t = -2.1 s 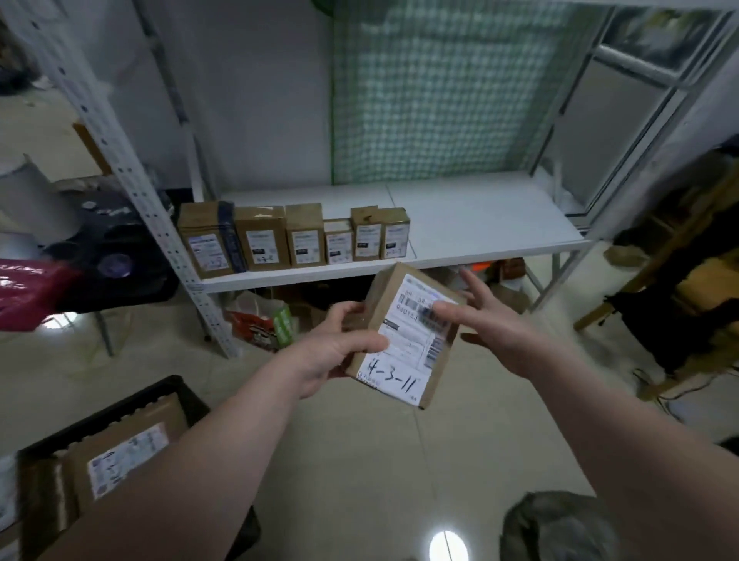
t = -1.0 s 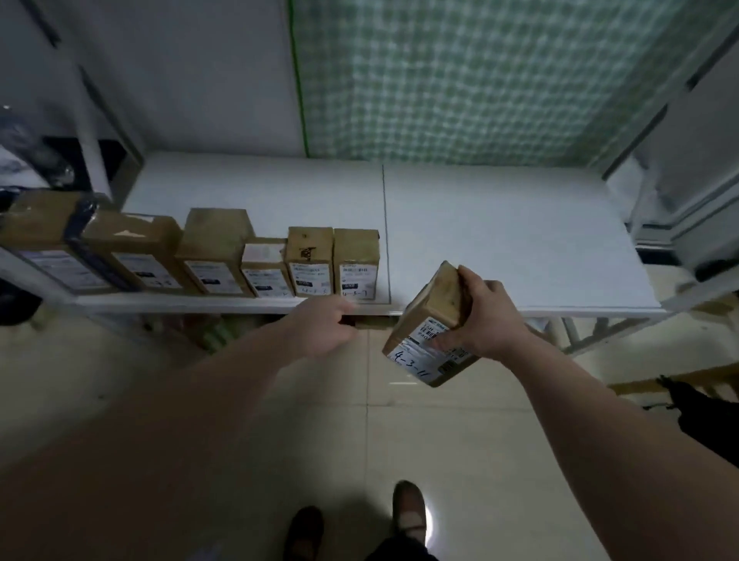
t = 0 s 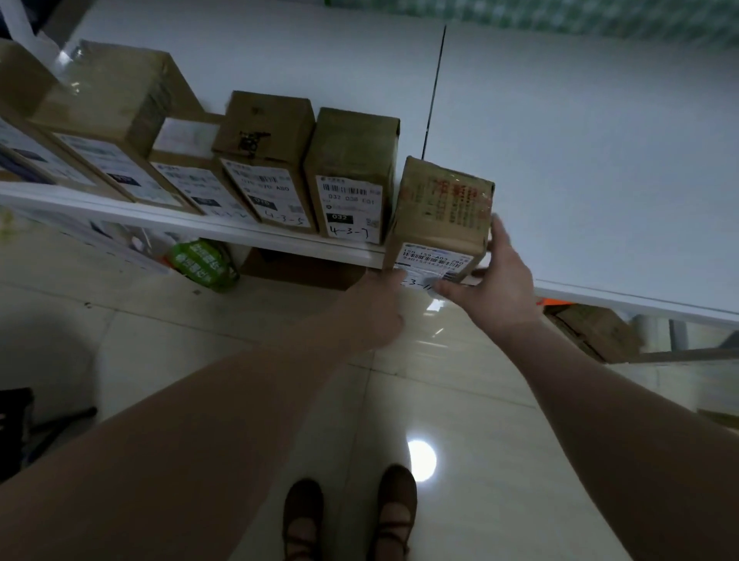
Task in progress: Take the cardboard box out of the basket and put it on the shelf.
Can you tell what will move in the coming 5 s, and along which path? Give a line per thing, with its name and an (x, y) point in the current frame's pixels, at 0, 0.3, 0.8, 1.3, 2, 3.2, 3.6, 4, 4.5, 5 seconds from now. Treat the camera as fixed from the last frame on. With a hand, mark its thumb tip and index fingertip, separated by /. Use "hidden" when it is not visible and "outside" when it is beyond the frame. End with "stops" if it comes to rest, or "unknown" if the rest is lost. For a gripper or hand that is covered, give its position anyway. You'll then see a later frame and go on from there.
small cardboard box marked 4-3-11: (439, 226) (438, 210) (444, 191) (444, 181) (437, 189) (434, 203) stops
left hand: (399, 311)/(405, 276) (404, 314)/(400, 254) (389, 307)/(386, 248) (372, 198)/(367, 159) (372, 216)/(398, 153) outside unknown
right hand: (427, 281)/(489, 210) (425, 265)/(463, 230) (433, 243)/(459, 221) (432, 234)/(452, 223) (439, 241)/(453, 223) (209, 512)/(220, 476) outside outside outside outside

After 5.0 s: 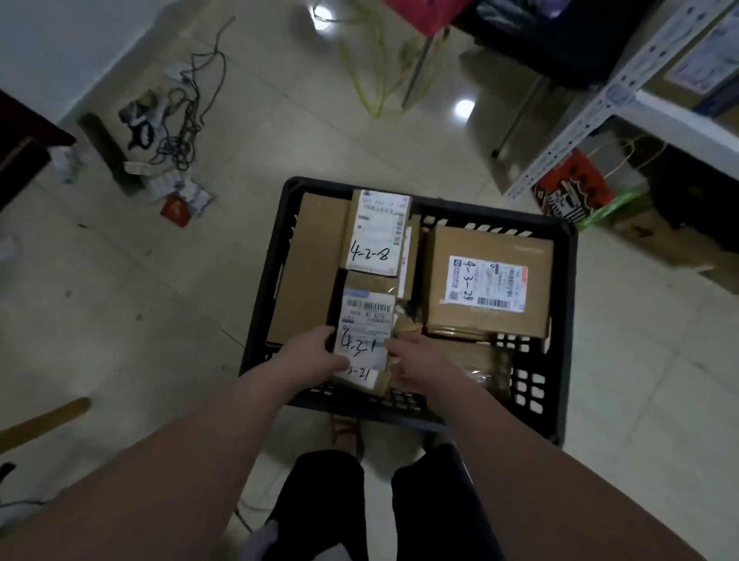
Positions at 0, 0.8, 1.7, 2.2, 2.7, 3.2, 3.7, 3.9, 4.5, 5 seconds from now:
small taped cardboard box marked 4-3-1: (366, 324) (380, 311) (298, 270) (393, 260) outside outside outside outside outside outside
small cardboard box marked 4-2-8: (378, 234) (378, 234) (381, 236) (363, 227) stops
left hand: (349, 359)/(347, 334) (369, 316)/(362, 309) (290, 278)/(269, 245) (388, 262)/(375, 228) outside outside outside outside outside outside
right hand: (381, 339)/(378, 341) (406, 305)/(383, 314) (381, 242)/(375, 256) (426, 238)/(389, 259) outside outside outside outside outside outside

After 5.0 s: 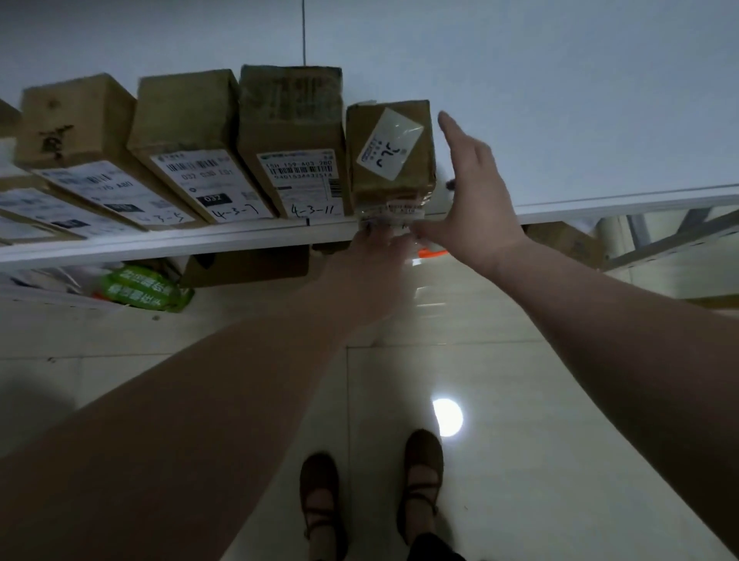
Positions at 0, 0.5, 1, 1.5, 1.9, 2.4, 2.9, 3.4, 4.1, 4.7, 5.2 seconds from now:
small taped cardboard box marked 4-3-1: (391, 162) (389, 143) (385, 136) (383, 156) stops
left hand: (395, 272)/(409, 230) (392, 268)/(407, 213) (390, 267)/(403, 208) (301, 339)/(306, 334) outside outside outside outside outside outside outside
right hand: (403, 224)/(444, 117) (415, 196)/(424, 145) (410, 184)/(412, 140) (369, 307)/(362, 299) (147, 547)/outside outside outside outside outside outside outside

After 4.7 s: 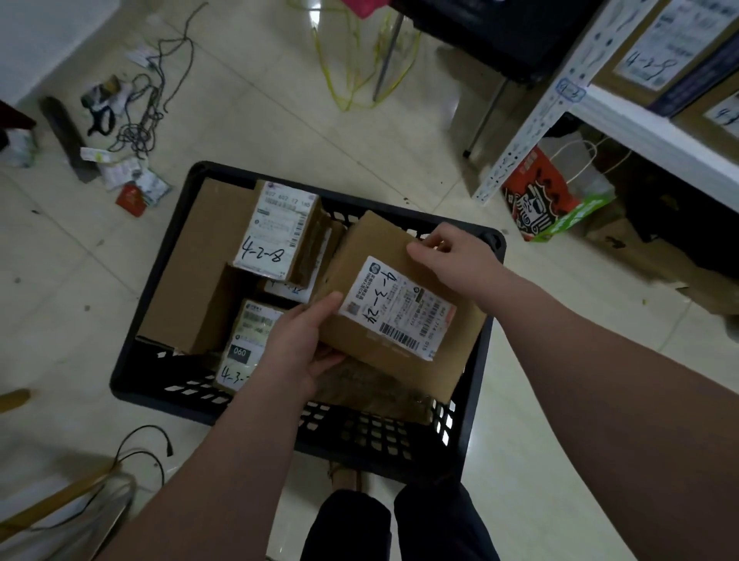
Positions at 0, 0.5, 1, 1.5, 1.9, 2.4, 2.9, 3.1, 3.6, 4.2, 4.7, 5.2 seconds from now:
large cardboard box marked 4-3-24: (398, 307) (417, 296) (465, 329) (613, 217) hidden hidden hidden hidden hidden hidden outside outside
left hand: (342, 297)/(334, 304) (310, 269)/(330, 275) (426, 290)/(372, 262) (572, 225)/(496, 207) unknown
right hand: (406, 240)/(419, 250) (430, 185)/(434, 195) (505, 153)/(482, 170) outside unknown

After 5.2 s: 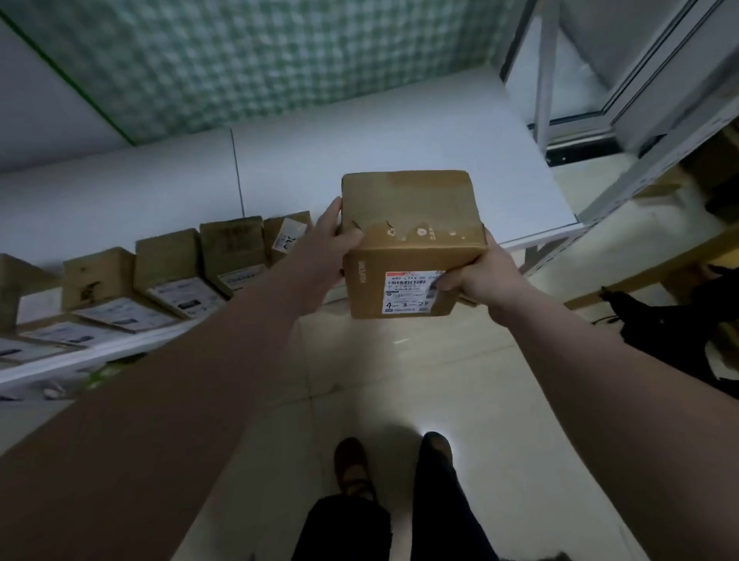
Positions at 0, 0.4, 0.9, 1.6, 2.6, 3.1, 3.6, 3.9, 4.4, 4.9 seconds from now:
large cardboard box marked 4-3-24: (410, 241) (378, 217) (376, 215) (360, 208) (367, 217) stops
left hand: (366, 235)/(362, 199) (357, 227)/(339, 193) (366, 241)/(343, 194) (355, 233)/(328, 189) (313, 316)/(307, 306) outside outside outside outside outside
right hand: (439, 291)/(451, 228) (408, 254)/(423, 208) (417, 239)/(391, 244) (406, 227)/(383, 250) (388, 285)/(382, 292) outside outside outside outside outside

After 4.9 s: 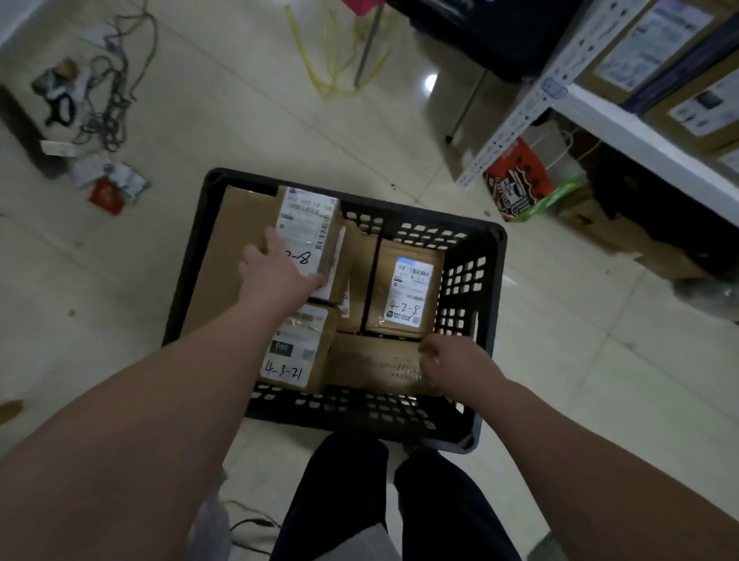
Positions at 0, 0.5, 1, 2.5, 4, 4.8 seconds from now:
small cardboard box marked 4-2-8: (307, 232) (392, 246) (450, 259) (419, 316) outside hidden
small cardboard box marked 4-2-13: (333, 268) (333, 268) (333, 268) (333, 268) outside hidden
left hand: (324, 274)/(272, 226) (406, 295)/(350, 231) (350, 261)/(331, 243) (372, 350)/(355, 313) outside unknown
right hand: (425, 355)/(418, 345) (414, 252)/(428, 245) (465, 262)/(473, 254) (431, 321)/(447, 312) outside unknown

